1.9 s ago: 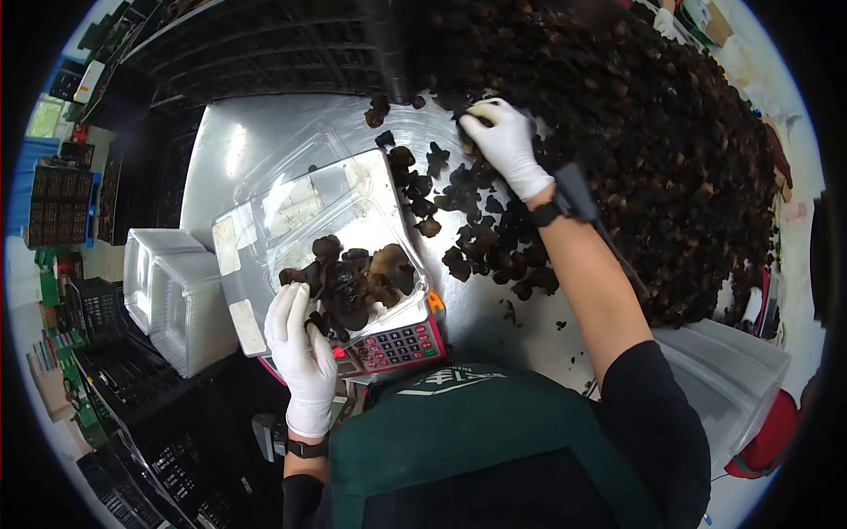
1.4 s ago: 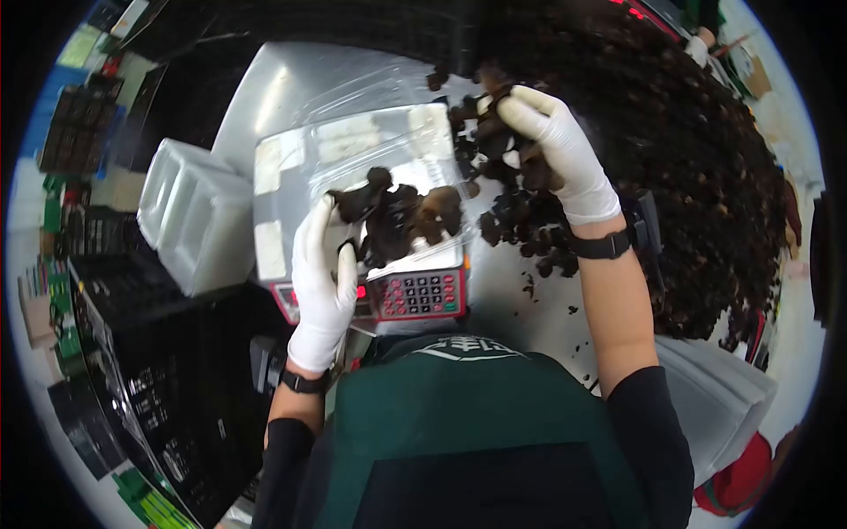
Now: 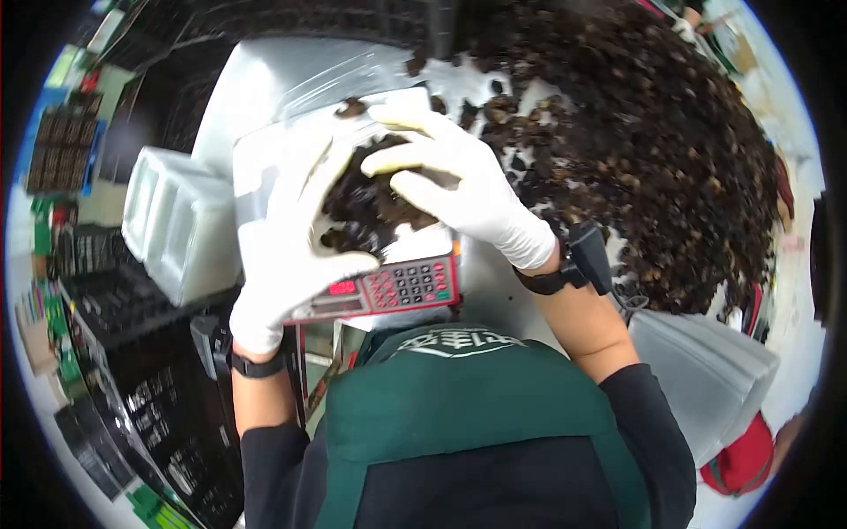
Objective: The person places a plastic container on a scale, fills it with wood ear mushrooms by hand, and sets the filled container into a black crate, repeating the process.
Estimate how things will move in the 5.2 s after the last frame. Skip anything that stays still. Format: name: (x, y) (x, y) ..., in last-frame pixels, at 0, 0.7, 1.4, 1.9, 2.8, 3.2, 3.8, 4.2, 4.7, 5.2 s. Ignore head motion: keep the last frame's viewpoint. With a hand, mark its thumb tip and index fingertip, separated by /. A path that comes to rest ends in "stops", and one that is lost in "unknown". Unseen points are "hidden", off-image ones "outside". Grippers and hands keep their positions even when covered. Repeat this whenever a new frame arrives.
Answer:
clear plastic clamshell container: (377, 198) (377, 198) (377, 198) (377, 198) (377, 198) (377, 198) (374, 184) stops
small bunch of wood ear mushrooms: hidden (481, 100) (476, 140) (412, 197) hidden hidden hidden hidden hidden hidden
wood ear mushroom piece: hidden hidden hidden hidden hidden (409, 152) (562, 190) (585, 352) hidden hidden
left hand: (375, 253)/(345, 150) (346, 116)/(355, 90) (336, 205)/(332, 160) (326, 215)/(332, 175) (229, 243)/(219, 214) (277, 131)/(250, 106) (258, 180)/(255, 142) (260, 182)/(257, 143) (325, 280)/(333, 249) (328, 272)/(300, 226)
right hand: (402, 183)/(378, 166) (482, 113)/(472, 96) (493, 143)/(469, 127) (403, 200)/(407, 170) (503, 118)/(508, 113) (389, 162)/(382, 143) (561, 187)/(552, 174) (593, 352)/(586, 347) (506, 215)/(490, 210) (457, 192)/(441, 172)

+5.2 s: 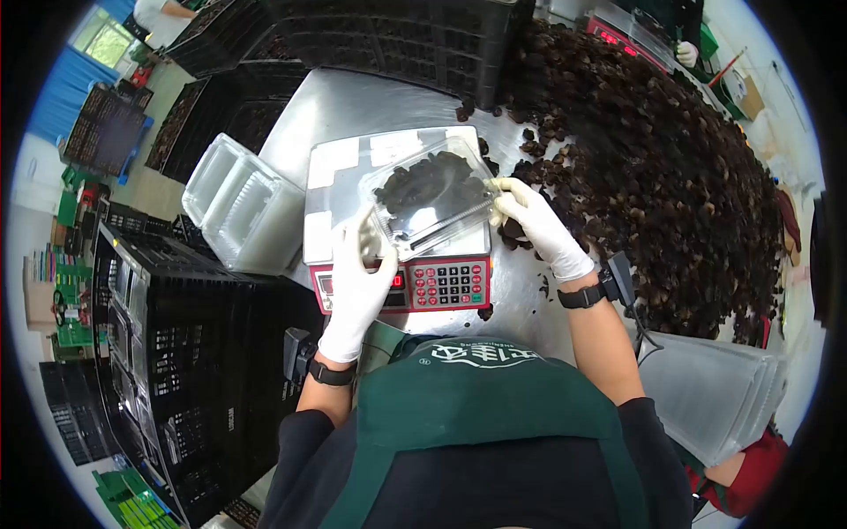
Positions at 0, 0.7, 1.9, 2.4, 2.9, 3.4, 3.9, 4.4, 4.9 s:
clear plastic clamshell container: (430, 194) (235, 265) (151, 291) hidden hidden hidden hidden hidden hidden
clear plastic clamshell container: hidden hidden (238, 210) (231, 173) (403, 198) (416, 194) (413, 187) stops
left hand: (389, 253)/(375, 208) (167, 403)/(143, 360) (272, 208)/(272, 206) (281, 210)/(279, 186) (440, 258)/(441, 218) (421, 256)/(428, 226) (422, 257)/(434, 226) (437, 241)/(450, 218) (429, 253)/(441, 226)
right hand: (499, 200)/(486, 187) (400, 266)/(391, 252) (529, 271)/(514, 271) (525, 282)/(508, 275) (556, 284)/(552, 267) (617, 209)/(612, 194) (616, 111)/(629, 71) (599, 137)/(610, 117) (646, 159)/(666, 126)

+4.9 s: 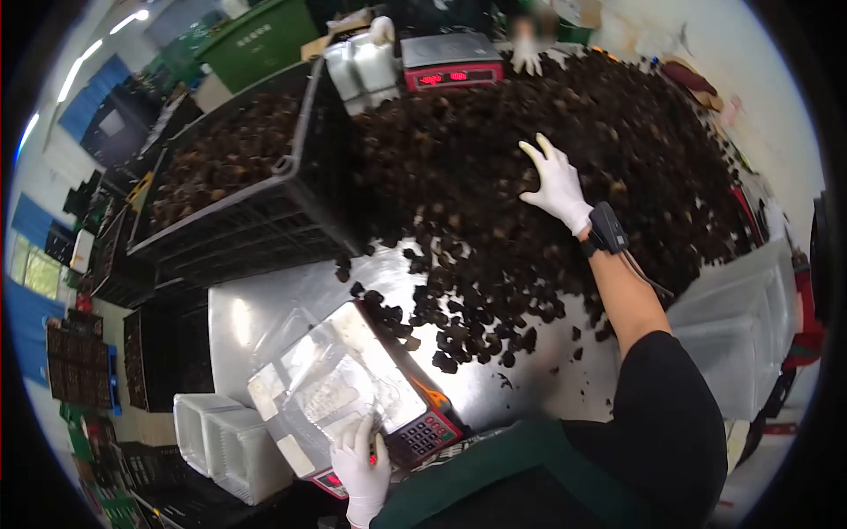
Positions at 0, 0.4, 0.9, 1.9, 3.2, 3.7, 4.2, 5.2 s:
clear plastic clamshell container: (333, 390) (333, 392) (338, 391) (335, 376) (351, 389) stops
handful of wood ear mushrooms: hidden hidden (488, 172) (334, 377) (355, 394) (355, 394) (355, 394) hidden
handful of wood ear mushrooms: hidden hidden hidden hidden hidden (462, 260) (472, 238) (353, 382)
left hand: (377, 438)/(370, 418) (374, 442)/(369, 418) (376, 439)/(369, 416) (338, 431)/(290, 407) (329, 434)/(314, 404) (328, 435)/(314, 404) (329, 433)/(315, 403) (340, 427)/(314, 401)
right hand: (526, 193)/(524, 145) (522, 193)/(519, 160) (486, 171)/(480, 164) (336, 430)/(319, 409) (466, 274)/(459, 233) (459, 274)/(452, 257) (459, 228)/(448, 235) (489, 280)/(484, 237)

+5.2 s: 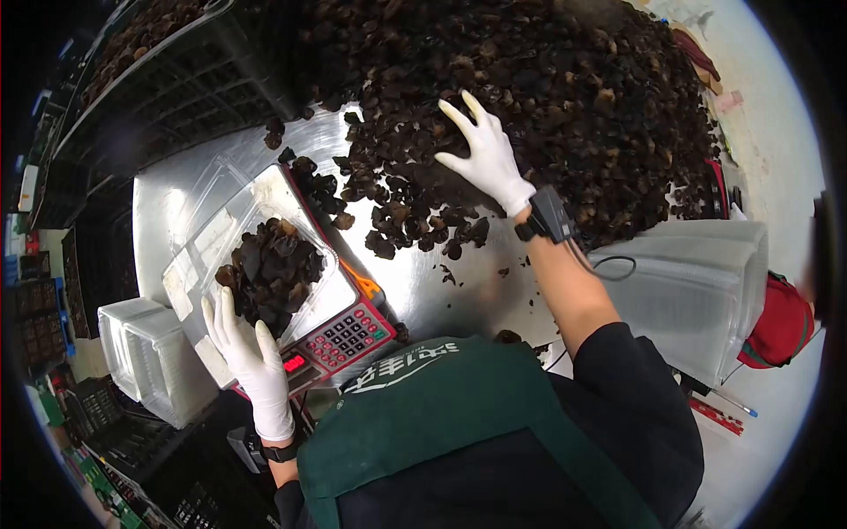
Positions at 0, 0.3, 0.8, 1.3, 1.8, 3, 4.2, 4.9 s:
handful of wood ear mushrooms: hidden (440, 130) (465, 139) (294, 197) (244, 286) hidden hidden hidden
small bunch of wood ear mushrooms: hidden hidden hidden hidden hidden hidden (237, 281) (417, 270)
left hand: (256, 324)/(225, 291) (255, 326)/(224, 290) (257, 326)/(228, 289) (224, 293)/(171, 255) (204, 307)/(175, 280) (269, 347)/(252, 317) (172, 340)/(165, 325) (180, 239)/(157, 224)
right hand: (443, 156)/(445, 105) (431, 132)/(432, 113) (453, 118)/(431, 119) (291, 164)/(264, 189) (254, 289)/(225, 270) (564, 336)/(562, 320) (235, 289)/(220, 275) (398, 226)/(372, 244)

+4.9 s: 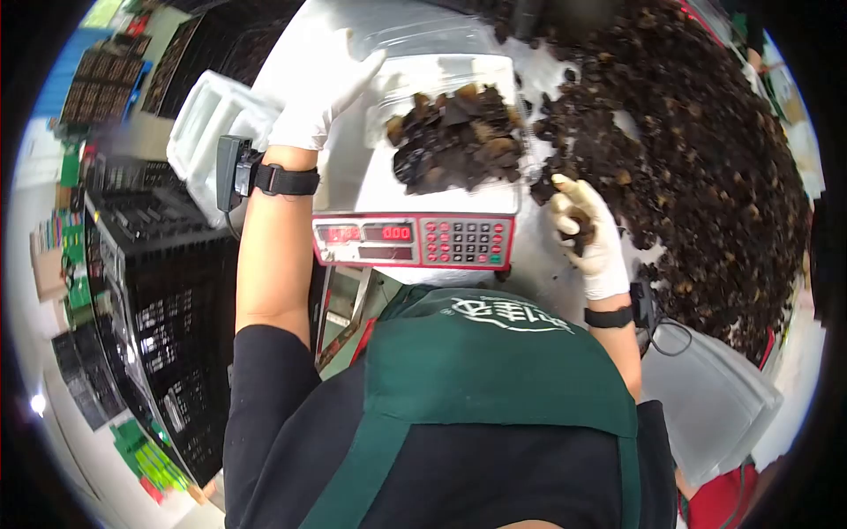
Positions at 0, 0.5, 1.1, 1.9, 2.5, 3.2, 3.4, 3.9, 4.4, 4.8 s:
clear plastic clamshell container: (453, 135) (454, 133) (455, 141) (422, 144) (75, 327) hidden hidden hidden hidden hidden
clear plastic clamshell container: hidden hidden hidden (162, 221) (162, 221) (233, 132) (220, 122) (435, 122) (442, 143) (453, 153)
small bunch of wood ear mushrooms: (577, 227) (541, 195) hidden hidden hidden hidden hidden hidden hidden hidden
handful of wood ear mushrooms: hidden hidden hidden hidden hidden hidden hidden (600, 151) (643, 151) (547, 129)
left hand: (366, 53)/(349, 26) (355, 91)/(353, 57) (382, 173)/(389, 125) (325, 294)/(273, 211) (89, 344)/(84, 309) (237, 169)/(236, 165) (229, 172)/(220, 167) (428, 202)/(448, 167) (390, 182)/(402, 144) (398, 194)/(395, 132)
right hand: (587, 182)/(555, 181) (517, 192)/(515, 164) (560, 159)/(557, 131) (510, 196)/(508, 150) (479, 217)/(448, 185) (545, 290)/(524, 278) (605, 217)/(603, 202) (604, 159)/(612, 132) (665, 132)/(648, 123) (569, 102)/(542, 97)

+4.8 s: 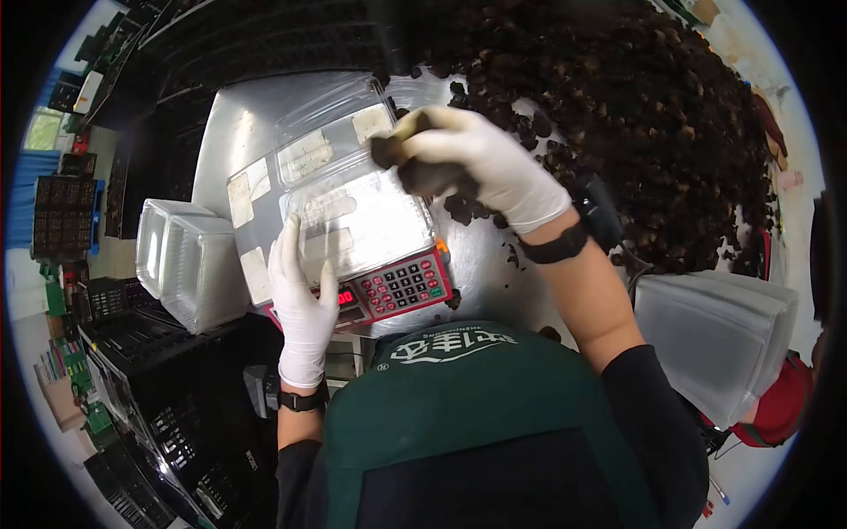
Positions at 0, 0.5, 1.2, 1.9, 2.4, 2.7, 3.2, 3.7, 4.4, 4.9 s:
handful of wood ear mushrooms: (423, 161) (356, 216) (356, 216) (356, 216) (356, 216) hidden hidden hidden hidden hidden
handful of wood ear mushrooms: hidden hidden (492, 132) (521, 123) (438, 148) (340, 226) (366, 203) hidden hidden hidden
handful of wood ear mushrooms: hidden hidden hidden hidden hidden hidden (484, 111) (518, 123) (485, 152) (464, 146)
left hand: (319, 269)/(291, 221) (327, 269)/(303, 215) (330, 270)/(314, 217) (330, 271)/(319, 216) (334, 270)/(305, 218) (351, 258)/(305, 204) (340, 240)/(331, 186) (256, 246)/(217, 218) (241, 241)/(219, 205) (266, 195)/(252, 156)
right hand: (408, 139)/(389, 143) (417, 180)/(415, 152) (487, 153)/(489, 103) (519, 95)/(503, 102) (435, 106)/(411, 124) (328, 253)/(320, 196) (486, 119)/(483, 102) (538, 95)/(501, 94) (490, 119)/(465, 124) (487, 97)/(441, 113)

